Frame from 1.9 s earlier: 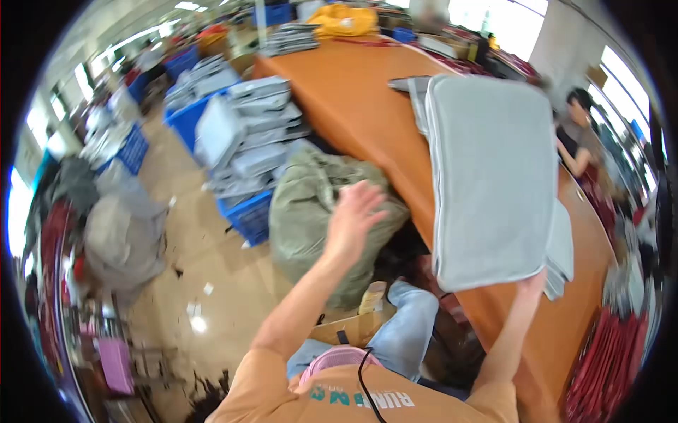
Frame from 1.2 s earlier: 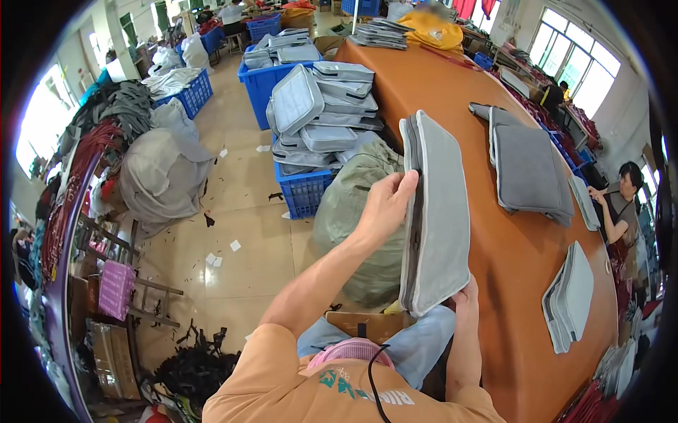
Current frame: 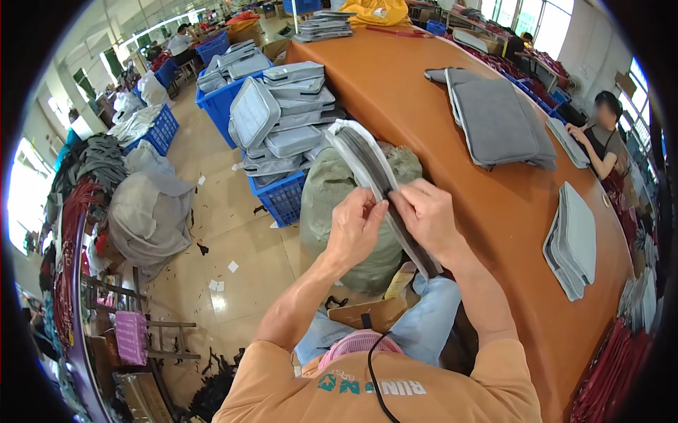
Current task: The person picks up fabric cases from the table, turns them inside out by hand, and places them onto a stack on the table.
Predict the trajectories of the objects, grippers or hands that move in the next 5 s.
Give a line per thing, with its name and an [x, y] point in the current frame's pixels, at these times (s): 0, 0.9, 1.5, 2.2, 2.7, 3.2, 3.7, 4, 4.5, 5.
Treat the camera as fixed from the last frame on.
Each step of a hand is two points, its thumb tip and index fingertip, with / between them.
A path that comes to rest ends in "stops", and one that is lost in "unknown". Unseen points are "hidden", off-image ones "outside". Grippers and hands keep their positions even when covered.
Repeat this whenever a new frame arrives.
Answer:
grey fabric laptop case: [381, 190] [355, 194] [323, 209] [360, 248] [410, 283] [398, 257] [418, 262] [427, 261] [397, 278] [397, 252]
left hand: [380, 208]/[376, 204] [349, 208]/[341, 209] [325, 223]/[328, 209] [371, 246]/[381, 232] [418, 272]/[432, 259] [432, 253]/[431, 246] [431, 253]/[427, 252] [421, 230]/[406, 201] [356, 250]/[357, 261] [354, 218]/[347, 237]
right hand: [399, 197]/[398, 193] [384, 196]/[394, 194] [306, 238]/[316, 234] [387, 287]/[387, 277] [479, 221]/[472, 219] [458, 194]/[460, 200] [423, 303]/[428, 308] [453, 281]/[472, 275] [433, 253]/[429, 264] [446, 240]/[438, 251]

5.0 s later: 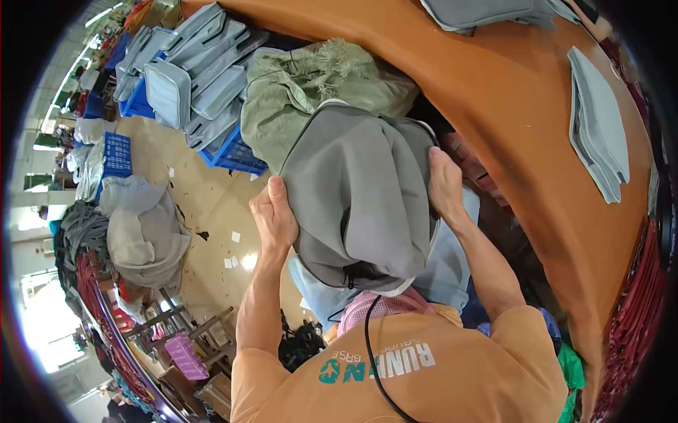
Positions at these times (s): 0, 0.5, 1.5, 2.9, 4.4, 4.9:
grey fabric laptop case: [360, 196] [364, 209] [376, 214] [386, 212] [391, 228] [299, 159]
left hand: [275, 180]/[283, 205] [304, 189]/[302, 184] [347, 253]/[338, 211] [378, 244]/[361, 186] [388, 256]/[360, 214] [193, 240]/[184, 211]
right hand: [429, 151]/[423, 165] [409, 174]/[408, 179] [427, 183]/[431, 170] [425, 172]/[418, 177] [424, 193]/[421, 197] [445, 202]/[451, 141]

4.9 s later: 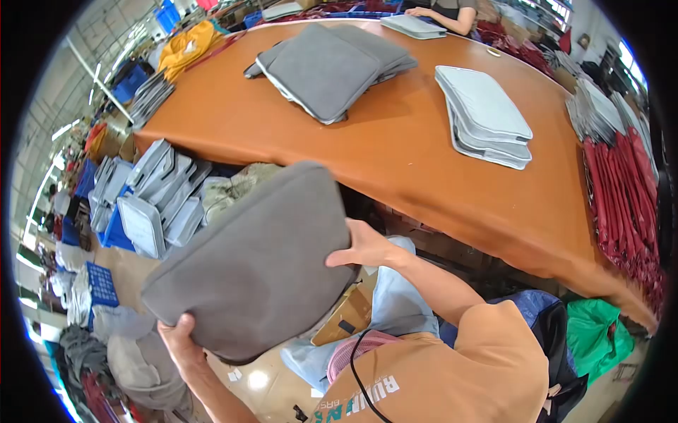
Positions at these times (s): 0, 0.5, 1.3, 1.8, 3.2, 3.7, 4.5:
grey fabric laptop case: [254, 264] [273, 63] [369, 42] stops
grey fabric laptop case: [484, 106] [484, 106] [477, 47] [298, 173] [241, 219] [237, 199] [253, 254]
left hand: [192, 316]/[183, 301] [189, 275]/[176, 260] [243, 304]/[238, 292] [197, 239]/[213, 217] [190, 276]/[198, 268] [241, 278]/[236, 281] [213, 271]/[210, 278]
right hand: [328, 252]/[326, 215] [353, 50]/[352, 54] [521, 68]/[520, 63] [351, 194]/[334, 191] [305, 215]/[308, 228] [241, 273]/[250, 257] [231, 266]/[237, 249]

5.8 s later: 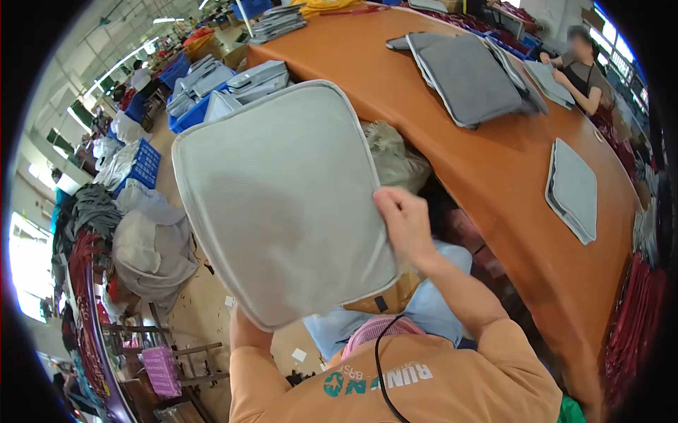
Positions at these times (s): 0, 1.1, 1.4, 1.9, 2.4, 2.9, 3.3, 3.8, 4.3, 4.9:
grey fabric laptop case: [286, 203] [393, 247] [413, 238] [425, 236] [408, 243] [375, 248] [380, 262] [387, 242] [386, 247] [411, 232]
left hand: [256, 228]/[266, 212] [425, 262]/[433, 246] [427, 255]/[432, 245] [423, 207]/[423, 185] [401, 242]/[397, 258] [320, 218]/[327, 226] [333, 238]/[333, 253] [347, 209]/[341, 208] [418, 255]/[406, 213] [382, 237]/[369, 238]
right hand: [380, 199]/[377, 199] [436, 219]/[438, 220] [406, 290]/[413, 289] [461, 249]/[474, 239] [444, 202]/[444, 214] [422, 220]/[420, 235] [427, 237]/[423, 247] [419, 220]/[424, 232] [416, 227]/[418, 239] [399, 219]/[413, 230]

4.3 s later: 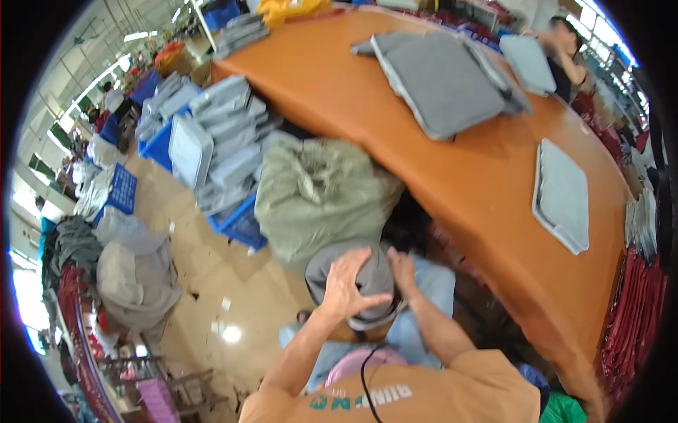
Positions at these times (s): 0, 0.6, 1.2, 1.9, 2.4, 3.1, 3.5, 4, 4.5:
grey fabric laptop case: [355, 281] [374, 264] [370, 281] [391, 281] [380, 276] [389, 292] [390, 289] [396, 292] [389, 301]
left hand: [386, 298]/[370, 253] [348, 274]/[336, 274] [286, 293]/[294, 309] [349, 296]/[337, 272] [356, 323]/[331, 283] [386, 321]/[362, 286] [348, 324]/[326, 300] [369, 307]/[356, 291] [363, 322]/[349, 303]
right hand: [390, 253]/[393, 263] [358, 268]/[376, 279] [475, 235]/[467, 252] [397, 264]/[395, 272] [408, 266]/[410, 269] [409, 270]/[408, 270] [394, 266]/[395, 272] [428, 256]/[421, 267] [416, 273]/[411, 278]

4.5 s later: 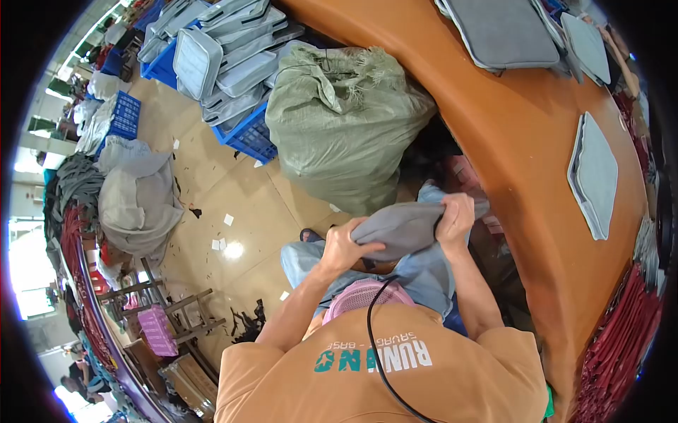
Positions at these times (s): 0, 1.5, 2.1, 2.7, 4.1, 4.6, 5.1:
grey fabric laptop case: [403, 229] outside outside outside hidden hidden hidden
grey fabric laptop case: [593, 174] [615, 186] [541, 130] [238, 137] [224, 198] [248, 195] [248, 191]
left hand: [378, 251]/[365, 226] [279, 227]/[276, 219] [493, 278]/[499, 191] [256, 203]/[251, 185] [255, 229]/[254, 230] [266, 208]/[269, 216] [258, 218]/[260, 218]
right hand: [449, 204]/[441, 209] [584, 178]/[586, 182] [523, 263]/[526, 257] [321, 202]/[315, 199] [319, 129]/[315, 106] [393, 152]/[393, 153] [344, 147]/[345, 144]

